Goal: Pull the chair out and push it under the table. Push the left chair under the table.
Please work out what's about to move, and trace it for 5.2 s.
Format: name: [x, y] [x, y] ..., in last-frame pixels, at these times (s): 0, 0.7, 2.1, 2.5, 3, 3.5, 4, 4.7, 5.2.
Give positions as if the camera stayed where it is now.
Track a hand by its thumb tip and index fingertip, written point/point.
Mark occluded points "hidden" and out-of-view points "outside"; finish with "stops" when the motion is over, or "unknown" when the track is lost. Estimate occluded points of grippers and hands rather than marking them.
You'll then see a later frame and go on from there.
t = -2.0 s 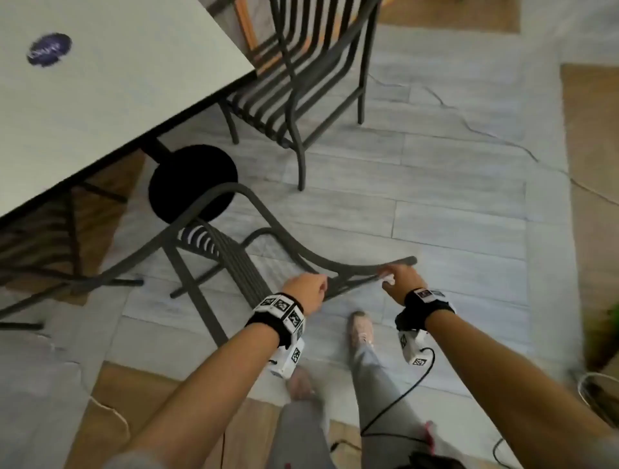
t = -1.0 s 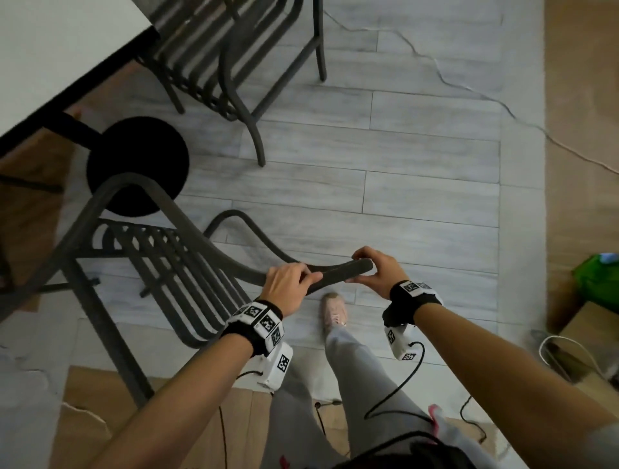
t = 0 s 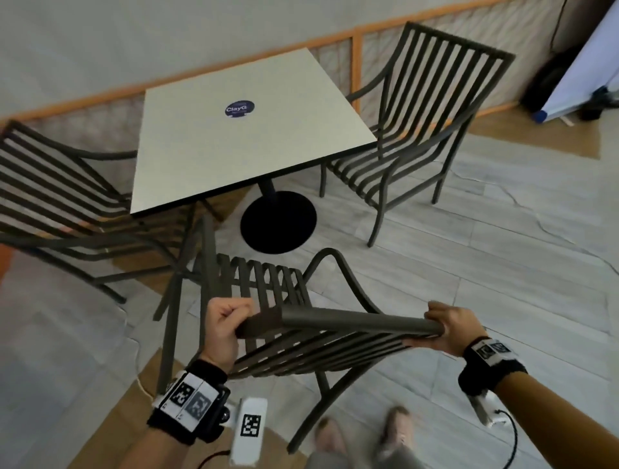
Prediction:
dark slatted metal armchair: [285, 324] [296, 303] [292, 308] [286, 284] [277, 243] [272, 233] [273, 247] stops
left hand: [256, 306]/[260, 327] [188, 312]/[202, 325] [221, 395]/[222, 366] [202, 341]/[215, 331] [199, 279]/[204, 276] [194, 259]/[200, 261] [155, 280]/[158, 261] [57, 265]/[65, 249] [59, 250]/[66, 235]
right hand: [406, 337]/[431, 335] [369, 308]/[400, 292] [353, 332]/[349, 323] [351, 291]/[344, 290] [319, 244]/[328, 240] [311, 229]/[320, 226] [218, 225]/[222, 225] [70, 242]/[68, 236] [110, 239]/[106, 233]

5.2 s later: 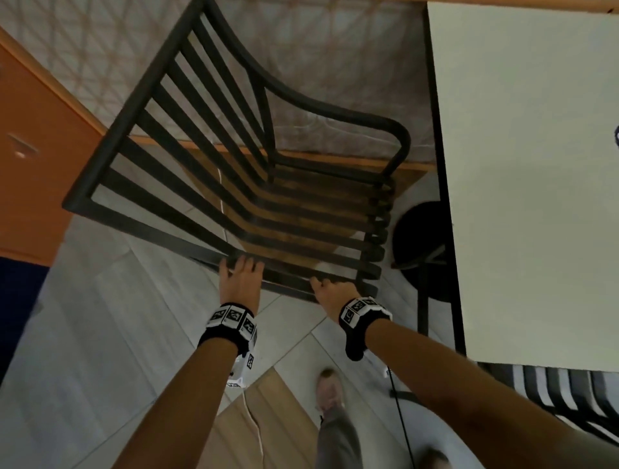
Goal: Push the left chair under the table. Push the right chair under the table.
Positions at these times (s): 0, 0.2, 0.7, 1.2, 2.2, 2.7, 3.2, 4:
dark slatted metal armchair: [247, 193] [254, 189] [269, 188] [270, 185] [309, 224] stops
left hand: [250, 290]/[260, 261] [242, 287]/[252, 261] [253, 298]/[265, 277] [264, 279]/[273, 263] [547, 369]/[557, 374] outside outside outside
right hand: [329, 300]/[317, 276] [350, 300]/[336, 268] [369, 304]/[360, 279] [373, 299]/[360, 271] outside outside outside outside

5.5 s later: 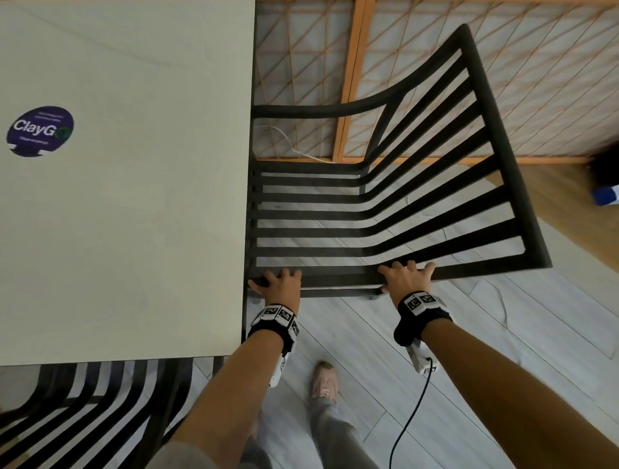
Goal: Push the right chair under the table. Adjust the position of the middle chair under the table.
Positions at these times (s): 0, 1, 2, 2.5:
dark slatted metal armchair: [97, 411] [97, 411] [80, 382] [81, 386]
dark slatted metal armchair: [387, 193] [367, 242] stops
left hand: [281, 291]/[293, 275] outside outside outside
right hand: [383, 289]/[381, 268] outside outside outside

